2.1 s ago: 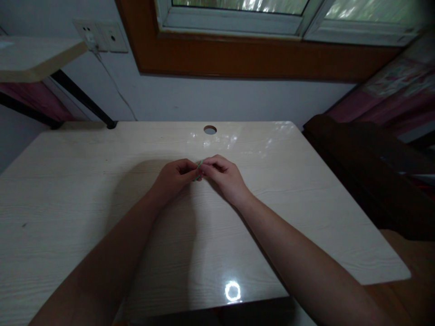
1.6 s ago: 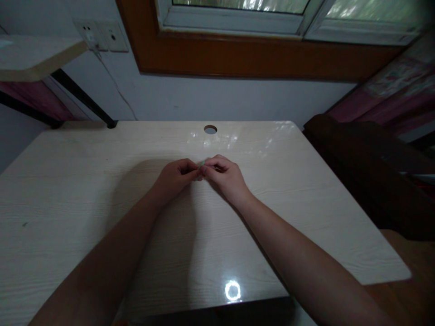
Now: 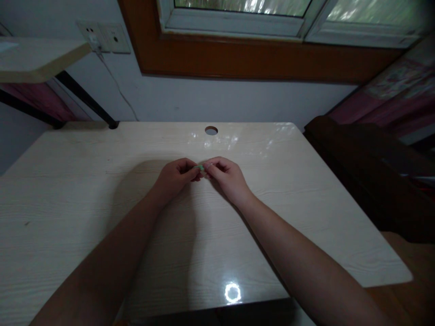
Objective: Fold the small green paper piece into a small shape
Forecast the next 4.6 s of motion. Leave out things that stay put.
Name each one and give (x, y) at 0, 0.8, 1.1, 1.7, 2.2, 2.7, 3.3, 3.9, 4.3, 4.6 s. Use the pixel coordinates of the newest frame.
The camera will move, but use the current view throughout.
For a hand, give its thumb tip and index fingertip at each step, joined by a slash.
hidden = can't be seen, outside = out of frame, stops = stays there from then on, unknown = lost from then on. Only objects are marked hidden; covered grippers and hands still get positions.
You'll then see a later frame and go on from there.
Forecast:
small green paper piece: (201, 167) (193, 161) (194, 160) (195, 160) (194, 162) (195, 161) (193, 162) (196, 166) (189, 160) (191, 161)
left hand: (202, 169)/(199, 173) (201, 167)/(196, 169) (199, 167)/(194, 171) (199, 167)/(196, 170) (195, 164)/(196, 171) (195, 162)/(196, 171) (196, 166)/(193, 170) (199, 168)/(193, 174) (190, 161)/(185, 168) (192, 161)/(188, 168)
right hand: (205, 165)/(204, 168) (203, 166)/(201, 171) (201, 170)/(199, 175) (201, 170)/(201, 174) (202, 171)/(201, 175) (202, 170)/(201, 173) (202, 171)/(201, 174) (199, 173)/(199, 175) (205, 171)/(203, 172) (206, 167)/(204, 168)

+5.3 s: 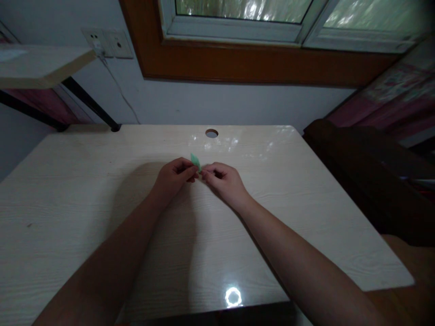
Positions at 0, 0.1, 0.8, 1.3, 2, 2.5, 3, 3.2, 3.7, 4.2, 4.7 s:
small green paper piece: (196, 162) (197, 162) (202, 168) stops
right hand: (202, 173)/(201, 175) (202, 174)/(200, 177) (204, 170)/(204, 173) (204, 171)/(205, 172) (205, 170)/(206, 173) (203, 172)/(202, 172) (205, 170)/(204, 173) (207, 169)/(205, 173) (211, 166)/(209, 169) (213, 164)/(211, 167) (206, 169)/(205, 171)

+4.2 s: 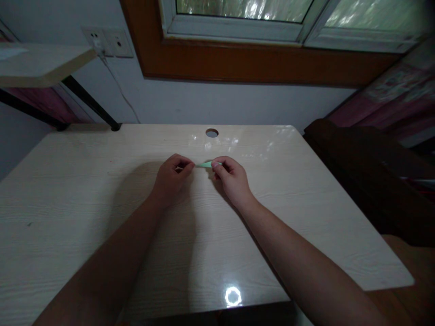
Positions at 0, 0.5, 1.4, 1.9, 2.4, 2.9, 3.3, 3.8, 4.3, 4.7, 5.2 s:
small green paper piece: (206, 165) (205, 167) (203, 167) (202, 167) (200, 174) (201, 174) (201, 173) (202, 170) (201, 168) (200, 174) (198, 169)
left hand: (193, 165)/(192, 167) (200, 170)/(196, 173) (196, 167)/(193, 171) (199, 169)/(196, 170) (196, 168)/(195, 171) (197, 168)/(195, 170) (199, 170)/(195, 171) (202, 173)/(197, 173) (200, 173)/(197, 174) (200, 169)/(198, 171) (196, 165)/(195, 168)
right hand: (213, 164)/(212, 167) (207, 169)/(205, 170) (209, 166)/(208, 168) (206, 167)/(205, 169) (202, 173)/(201, 175) (203, 171)/(202, 174) (205, 171)/(202, 172) (206, 170)/(204, 173) (206, 171)/(204, 173) (203, 174)/(203, 175) (201, 173)/(200, 172)

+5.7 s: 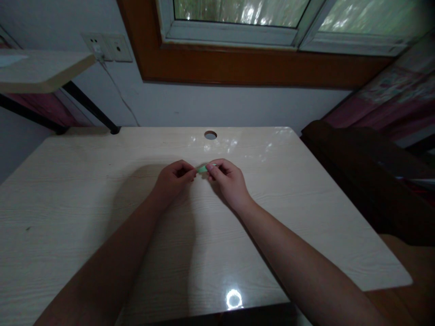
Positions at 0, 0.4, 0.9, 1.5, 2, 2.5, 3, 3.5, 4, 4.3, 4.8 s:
left hand: (198, 173)/(193, 175) (201, 174)/(198, 174) (202, 175)/(195, 166) (201, 176)/(193, 170) (201, 175)/(194, 170) (201, 175)/(194, 172) (199, 177)/(196, 175) (200, 176)/(196, 174) (201, 176)/(195, 169) (200, 175)/(197, 168) (199, 172)/(193, 163)
right hand: (208, 167)/(207, 169) (205, 170)/(206, 168) (203, 172)/(205, 168) (203, 174)/(205, 172) (205, 175)/(205, 172) (204, 175)/(205, 172) (206, 177)/(205, 176) (206, 171)/(206, 172) (203, 173)/(206, 172) (203, 174)/(206, 172) (206, 168)/(207, 170)

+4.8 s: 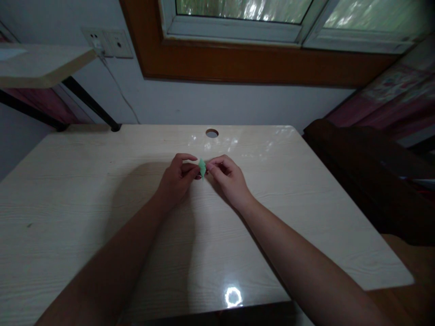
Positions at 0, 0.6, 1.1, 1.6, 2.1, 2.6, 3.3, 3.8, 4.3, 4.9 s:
left hand: (201, 170)/(195, 161) (202, 172)/(201, 171) (202, 172)/(201, 174) (201, 172)/(200, 174) (201, 172)/(200, 174) (201, 171)/(199, 169) (201, 170)/(200, 167) (202, 171)/(200, 169) (202, 171)/(196, 167) (202, 173)/(201, 167)

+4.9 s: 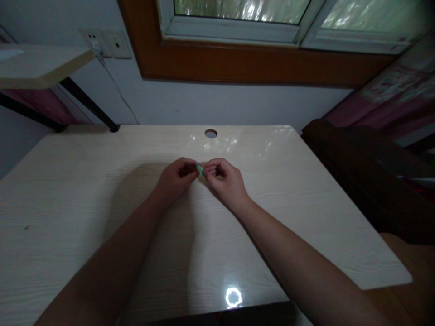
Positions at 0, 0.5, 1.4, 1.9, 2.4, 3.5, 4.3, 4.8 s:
left hand: (201, 173)/(200, 167) (199, 169)/(196, 169) (202, 174)/(199, 174) (199, 169)/(198, 173) (199, 171)/(198, 174) (203, 174)/(201, 177) (200, 172)/(197, 174) (197, 171)/(195, 173)

